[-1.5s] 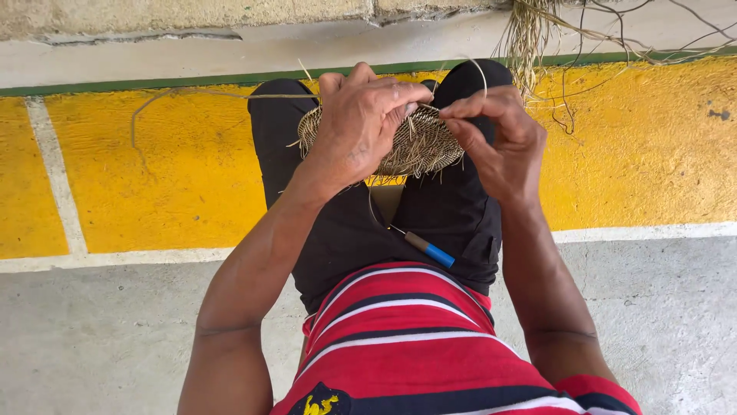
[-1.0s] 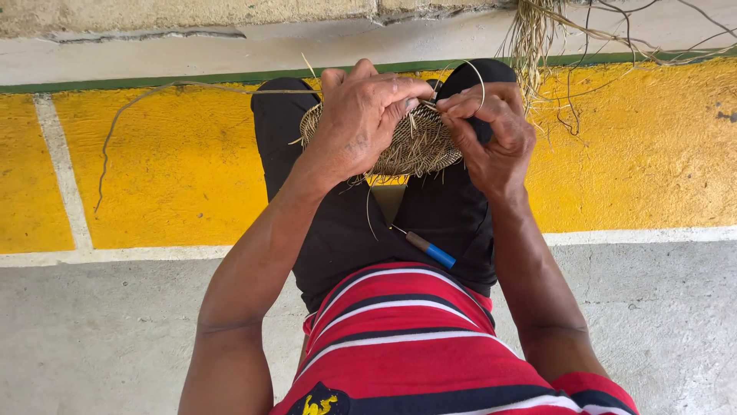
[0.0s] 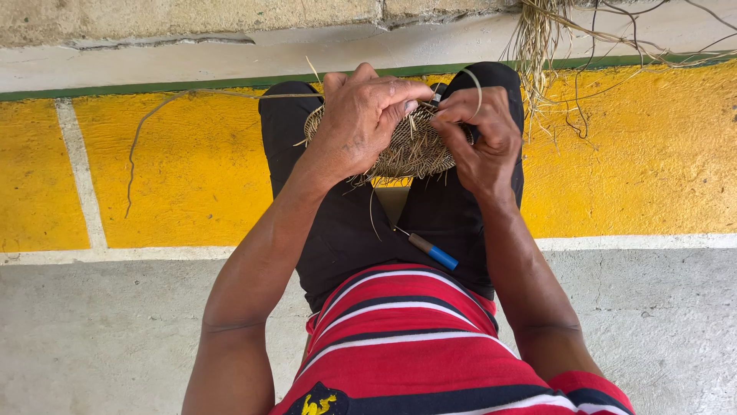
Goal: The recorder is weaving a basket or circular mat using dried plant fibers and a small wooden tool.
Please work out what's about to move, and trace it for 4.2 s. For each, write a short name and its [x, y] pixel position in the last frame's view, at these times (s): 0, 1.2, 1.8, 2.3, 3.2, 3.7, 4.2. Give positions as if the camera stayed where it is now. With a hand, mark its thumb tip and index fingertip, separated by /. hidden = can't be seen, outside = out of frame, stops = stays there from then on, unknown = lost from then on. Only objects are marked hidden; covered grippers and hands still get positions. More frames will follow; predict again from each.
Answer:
thin pale fiber strand: [474, 77] [501, 96] [421, 68] [441, 41] [463, 84] [452, 86] [436, 49]
right hand: [435, 120]/[446, 114] [444, 78]/[428, 69] outside/[435, 15] [440, 103]/[450, 85] [429, 111]/[437, 100] [431, 103]/[418, 91] [454, 21]/[456, 38]

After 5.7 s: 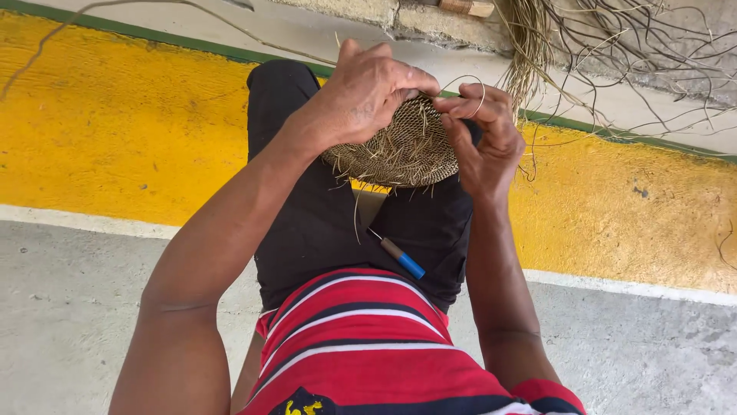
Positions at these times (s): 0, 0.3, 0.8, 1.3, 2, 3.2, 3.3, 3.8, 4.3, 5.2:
oval woven fiber basket: [389, 141] [388, 142] [387, 142] [385, 144] [392, 188] [408, 161] [406, 158] [403, 155] [398, 157] [408, 159]
thin pale fiber strand: [474, 81] [470, 82] [461, 79] [459, 75] [438, 237] hidden hidden [506, 99] [491, 96] [485, 138]
left hand: [405, 93]/[431, 96] [407, 92]/[431, 94] [410, 104]/[420, 101] [413, 107]/[410, 107] [400, 213]/[399, 200] [427, 116]/[427, 115] [422, 109]/[430, 107] [425, 113]/[446, 108] [427, 111]/[445, 109] [419, 146]/[418, 123]
right hand: [443, 116]/[454, 111] [436, 113]/[444, 112] [432, 121]/[439, 111] [425, 118]/[435, 112] [413, 206]/[414, 201] unknown

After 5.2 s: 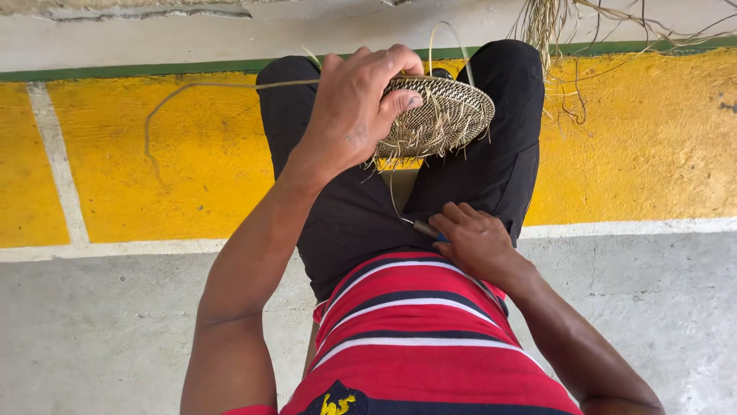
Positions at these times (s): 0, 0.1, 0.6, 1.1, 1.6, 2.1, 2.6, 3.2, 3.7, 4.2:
oval woven fiber basket: [412, 115] [412, 114] [414, 116] [417, 123] [417, 126] [418, 124] [415, 123] [407, 127] stops
wooden awl with blue grip: [430, 231] [441, 225] [440, 174] [442, 183] [433, 187] [438, 177] [446, 173] [441, 176] [440, 179] [445, 181]
left hand: [421, 98]/[415, 73] [417, 101]/[412, 77] [416, 117]/[413, 93] [417, 127]/[418, 101] [417, 135]/[420, 108] [414, 136]/[419, 105] [413, 129]/[406, 106] [411, 127]/[400, 104] [415, 136]/[404, 110] [417, 139]/[391, 114]
right hand: [437, 248]/[438, 221] [436, 242]/[438, 216] [435, 168]/[439, 130] [451, 173]/[436, 142] [440, 181]/[432, 150] [449, 171]/[429, 141] [448, 167]/[431, 134] [441, 174]/[423, 135] [444, 167]/[426, 138] [447, 178]/[431, 136]

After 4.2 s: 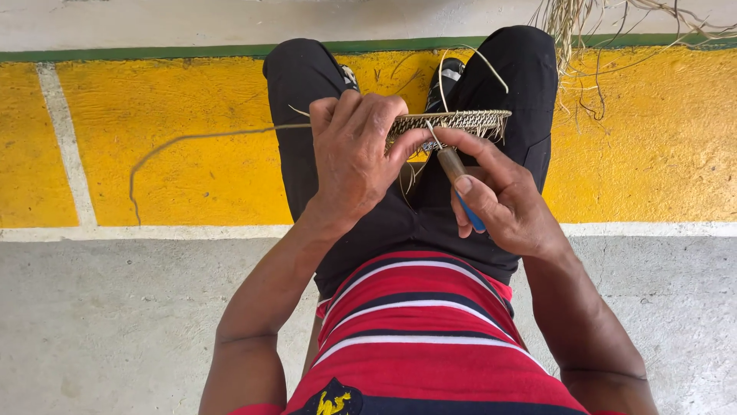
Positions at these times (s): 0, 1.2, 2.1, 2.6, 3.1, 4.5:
oval woven fiber basket: [417, 127] [419, 132] [408, 151] [406, 152] [418, 139] [412, 103]
wooden awl with blue grip: [459, 184] [450, 183] [463, 245] stops
thin pale fiber strand: [463, 46] [463, 46] [475, 165] [476, 167] [472, 83] [496, 5]
left hand: [431, 136]/[404, 110] [424, 138]/[409, 115] [425, 191]/[407, 161] [417, 192]/[396, 178] [421, 128]/[427, 115] [438, 45]/[463, 37]
right hand: [462, 181]/[447, 134] [455, 171]/[432, 142] [467, 179]/[482, 159] [452, 192]/[453, 177] [451, 83]/[455, 99] [482, 51]/[498, 40]

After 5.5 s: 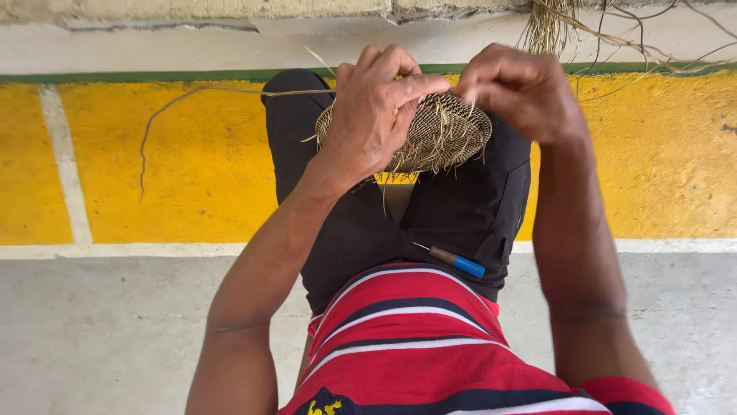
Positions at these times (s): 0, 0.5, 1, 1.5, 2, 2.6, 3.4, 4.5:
thin pale fiber strand: [472, 101] [432, 124] [422, 85] [427, 90] [435, 95] [463, 79] [442, 47] [430, 71]
left hand: [416, 101]/[446, 84] [419, 112]/[447, 101] [426, 95]/[418, 92] [420, 91]/[424, 80] [396, 109]/[432, 82] [405, 101]/[436, 78] [412, 104]/[440, 91] [414, 86]/[427, 78]
right hand: [458, 91]/[460, 85] [434, 92]/[425, 88] [422, 49]/[430, 69] [411, 37]/[425, 60] [440, 123]/[426, 111] [453, 114]/[470, 106] [444, 36]/[440, 42] [451, 95]/[438, 93]

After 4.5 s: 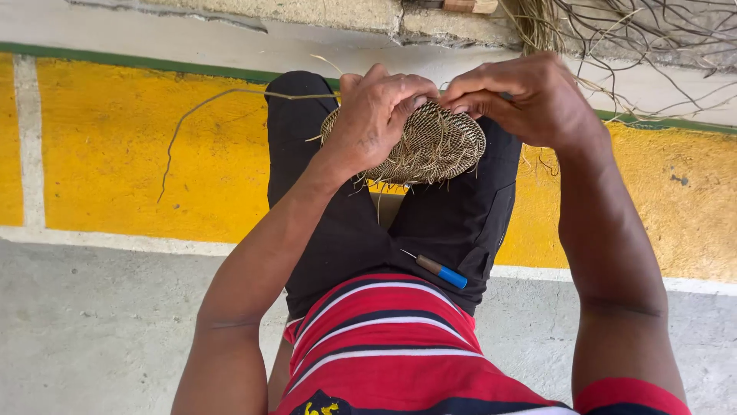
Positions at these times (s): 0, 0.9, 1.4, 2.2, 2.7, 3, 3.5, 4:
thin pale fiber strand: [443, 88] [447, 88] [441, 120] [430, 92] [440, 94] [440, 96] [440, 100] [441, 91]
left hand: [422, 101]/[434, 96] [423, 101]/[438, 95] [425, 111]/[442, 102] [418, 104]/[421, 105] [414, 102]/[432, 94] [411, 98]/[430, 85] [413, 94]/[434, 88] [415, 95]/[436, 86]
right hand: [460, 111]/[447, 108] [444, 110]/[458, 103] [449, 91]/[433, 74] [442, 63]/[469, 83] [456, 76]/[452, 84] [465, 97]/[431, 95] [447, 102]/[441, 92] [451, 93]/[454, 90]

